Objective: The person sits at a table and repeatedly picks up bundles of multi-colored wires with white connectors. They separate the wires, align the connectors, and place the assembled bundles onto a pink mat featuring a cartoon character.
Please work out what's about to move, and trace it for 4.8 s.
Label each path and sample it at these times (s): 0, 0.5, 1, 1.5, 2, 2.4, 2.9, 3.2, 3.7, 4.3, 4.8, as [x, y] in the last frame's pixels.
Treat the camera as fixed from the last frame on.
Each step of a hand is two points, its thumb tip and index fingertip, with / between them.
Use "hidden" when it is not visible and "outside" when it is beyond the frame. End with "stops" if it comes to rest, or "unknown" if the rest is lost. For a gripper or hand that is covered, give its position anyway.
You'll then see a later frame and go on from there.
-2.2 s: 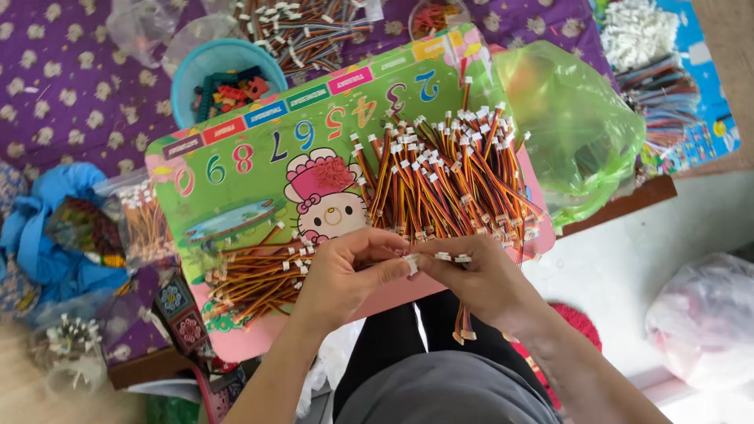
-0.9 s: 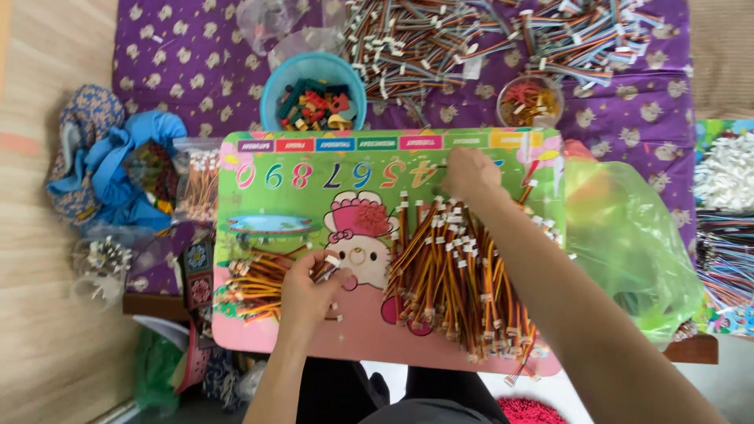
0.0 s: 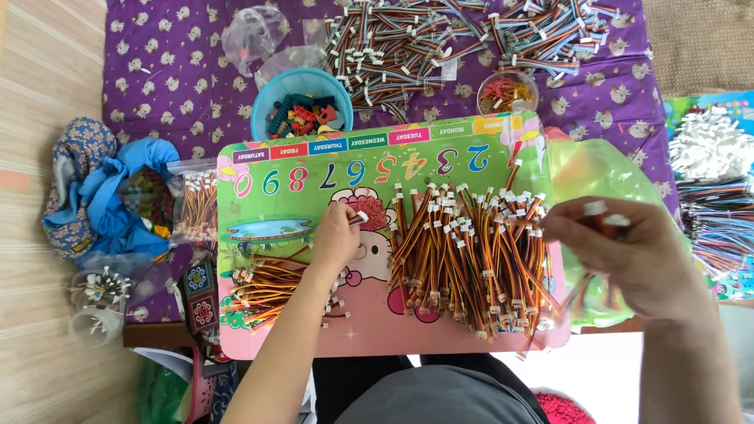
bundle of red, yellow and black wires with white connectors: [598, 253] [482, 291] [462, 302] [423, 315] [438, 322] [446, 326] [449, 323] [452, 327] [542, 250] [517, 231] [565, 256]
short multicolored ribbon cable with wide white connector: [353, 219] [349, 218] [338, 216] [359, 278] [365, 290] [374, 298] [384, 299] [395, 299] [322, 244] [371, 242] [369, 246]
left hand: [355, 222]/[353, 220] [353, 224]/[352, 215] [350, 223]/[349, 214] [380, 274]/[385, 265] [387, 298]/[394, 280] [395, 293]/[402, 285] [391, 304]/[398, 284] [407, 306]/[403, 287] [334, 248]/[332, 241] [364, 258]/[372, 252] [377, 253]/[379, 240]
right hand: [552, 232]/[549, 222] [436, 271]/[433, 268] [421, 273]/[416, 273] [383, 263]/[382, 269] [396, 291]/[397, 260] [402, 290]/[397, 287] [400, 294]/[397, 293] [407, 293]/[398, 293] [509, 208]/[527, 214] [490, 206]/[496, 210] [517, 219]/[523, 232]

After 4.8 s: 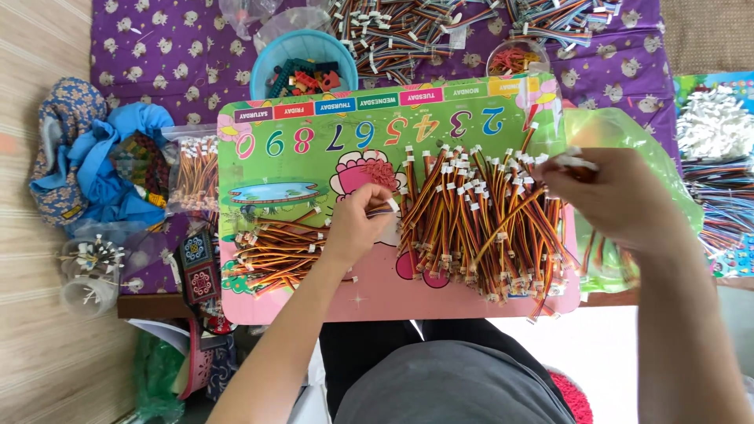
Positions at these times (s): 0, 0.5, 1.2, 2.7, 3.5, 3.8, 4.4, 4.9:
bundle of red, yellow and black wires with white connectors: [591, 212] [486, 261] [482, 261] [473, 280] [574, 211] [541, 206] [653, 232] [515, 247]
short multicolored ribbon cable with wide white connector: [382, 208] [387, 216] [408, 243] [409, 249] [339, 194] [363, 184] [345, 181] [438, 235]
left hand: [390, 215]/[392, 202] [422, 223]/[418, 207] [420, 243]/[435, 224] [424, 258]/[425, 223] [348, 198]/[350, 192] [363, 189]/[365, 191] [365, 179]/[368, 187] [455, 238]/[461, 221]
right hand: [542, 174]/[546, 190] [445, 228]/[439, 230] [435, 231]/[439, 189] [423, 241]/[415, 242] [528, 156]/[549, 185] [518, 181]/[528, 186] [593, 206]/[591, 202] [459, 223]/[461, 210]

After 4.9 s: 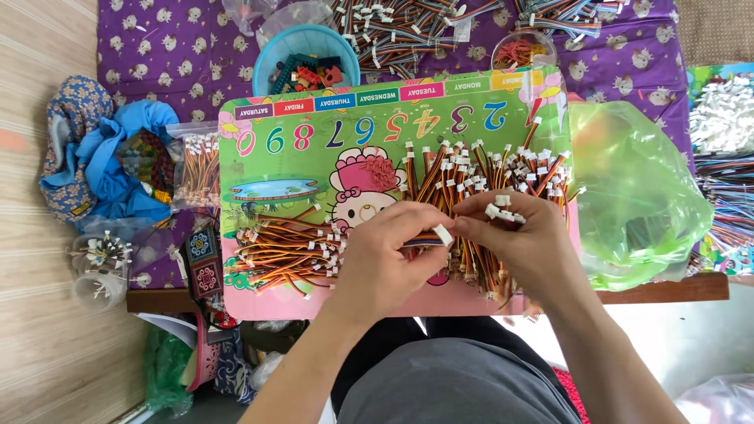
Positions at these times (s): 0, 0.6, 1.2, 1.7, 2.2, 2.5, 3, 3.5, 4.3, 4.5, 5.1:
bundle of red, yellow and black wires with white connectors: [509, 250] [501, 266] [496, 272] [495, 274] [484, 275] [480, 283] [474, 262] [548, 230] [565, 197] [565, 192] [585, 221]
short multicolored ribbon cable with wide white connector: [429, 238] [422, 237] [433, 242] [417, 244] [417, 246] [412, 239] [439, 290] [420, 268] [368, 184] [368, 185] [351, 190]
left hand: [447, 241]/[453, 224] [434, 236]/[447, 223] [427, 239]/[445, 219] [446, 277]/[446, 211] [428, 252]/[429, 233] [423, 242]/[425, 231] [471, 303]/[459, 296] [442, 281]/[438, 254] [363, 196]/[363, 186] [372, 196]/[365, 190] [373, 193]/[378, 185]
right hand: [452, 225]/[454, 212] [449, 232]/[443, 227] [444, 226]/[439, 225] [450, 226]/[440, 225] [428, 243]/[422, 244] [442, 229]/[427, 238] [485, 192]/[473, 218] [505, 197]/[506, 207] [514, 184]/[520, 168] [525, 181]/[538, 169] [528, 206]/[535, 203]

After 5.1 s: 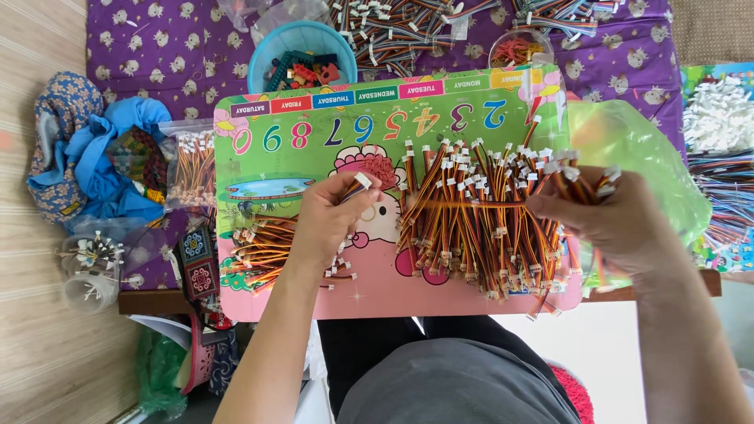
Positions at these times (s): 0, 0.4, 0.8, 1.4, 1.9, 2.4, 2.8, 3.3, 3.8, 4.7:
bundle of red, yellow and black wires with white connectors: [589, 218] [507, 236] [494, 250] [495, 255] [488, 256] [697, 230] [599, 248] [733, 220] [544, 269] [518, 273]
short multicolored ribbon cable with wide white connector: [353, 187] [407, 218] [415, 236] [415, 241] [417, 239] [357, 187] [360, 189] [361, 194] [454, 243] [442, 252]
left hand: [376, 190]/[381, 182] [424, 228]/[430, 200] [424, 238]/[438, 221] [437, 260]/[439, 226] [437, 255]/[434, 224] [348, 194]/[353, 183] [357, 197]/[362, 189] [386, 197]/[389, 192] [460, 250]/[477, 228] [458, 266]/[460, 232]
right hand: [532, 204]/[538, 201] [464, 223]/[465, 224] [447, 238]/[445, 232] [449, 237]/[442, 233] [452, 225]/[446, 232] [654, 196]/[685, 218] [560, 232]/[582, 244] [692, 201]/[676, 186] [485, 243]/[497, 212] [457, 256]/[455, 252]

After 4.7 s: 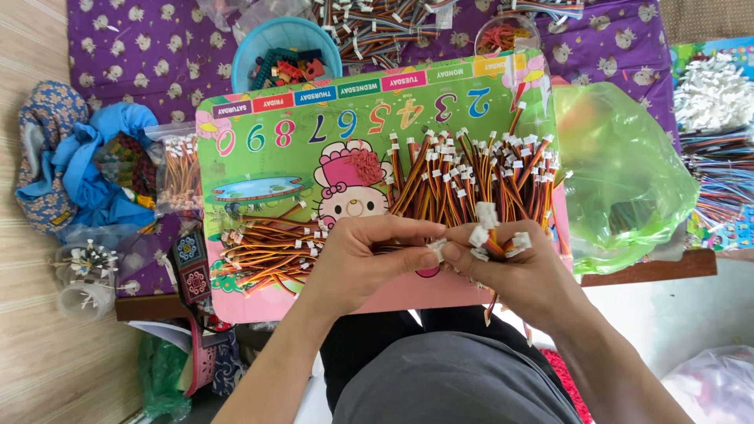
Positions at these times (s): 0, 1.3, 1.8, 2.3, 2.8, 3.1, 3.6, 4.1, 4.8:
bundle of red, yellow and black wires with white connectors: [501, 265] [511, 198] [556, 214] [481, 230] [458, 225] [471, 228] [476, 234] [468, 250] [520, 187]
short multicolored ribbon cable with wide white connector: [423, 247] [356, 180] [347, 180] [347, 178] [383, 206] [390, 215] [399, 224] [404, 225] [348, 183]
left hand: [439, 261]/[440, 226] [356, 187]/[356, 181] [348, 185]/[346, 184] [354, 188]/[351, 182] [396, 218]/[402, 198] [401, 214]/[413, 198] [421, 261]/[420, 203] [417, 232]/[413, 212] [351, 188]/[352, 181]
right hand: [439, 250]/[438, 247] [475, 188]/[493, 165] [508, 201]/[506, 189] [432, 216]/[438, 217] [406, 208]/[404, 190] [416, 212]/[416, 192] [430, 217]/[427, 207] [417, 227]/[409, 221] [485, 172]/[511, 152]

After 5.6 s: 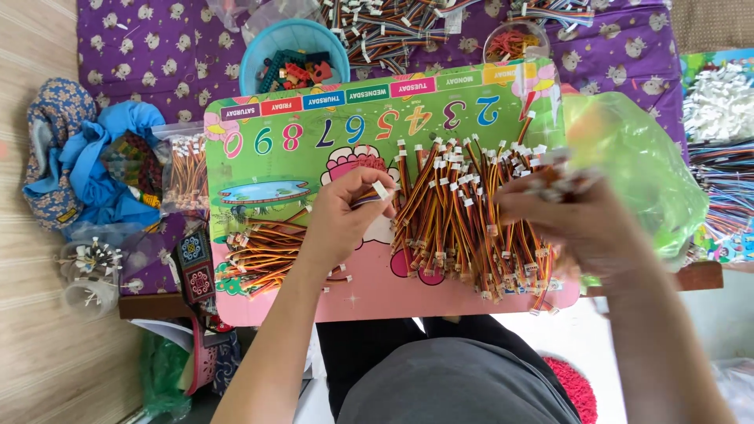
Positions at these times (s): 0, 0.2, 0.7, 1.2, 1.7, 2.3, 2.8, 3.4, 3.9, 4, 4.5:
bundle of red, yellow and black wires with white connectors: [560, 218] [506, 237] [502, 242] [493, 255] [485, 260] [600, 185] [533, 152] [663, 188] [512, 216] [484, 219] [464, 236]
short multicolored ribbon cable with wide white connector: [370, 196] [386, 210] [411, 231] [402, 240] [415, 230] [367, 178] [344, 172] [331, 177] [345, 172] [348, 170] [389, 201]
left hand: [388, 203]/[396, 186] [418, 213]/[420, 194] [417, 234]/[432, 217] [434, 273]/[433, 220] [429, 236]/[428, 214] [368, 178]/[369, 171] [354, 175]/[354, 180] [347, 183]/[344, 181] [349, 179]/[346, 175] [357, 176]/[352, 170] [406, 198]/[413, 189]
right hand: [509, 203]/[503, 192] [444, 214]/[442, 202] [437, 220]/[439, 202] [438, 228]/[431, 228] [434, 228]/[425, 222] [567, 135]/[586, 138] [507, 145]/[519, 154] [600, 162]/[581, 163] [464, 191]/[453, 187] [434, 197]/[426, 195] [416, 198]/[411, 203]

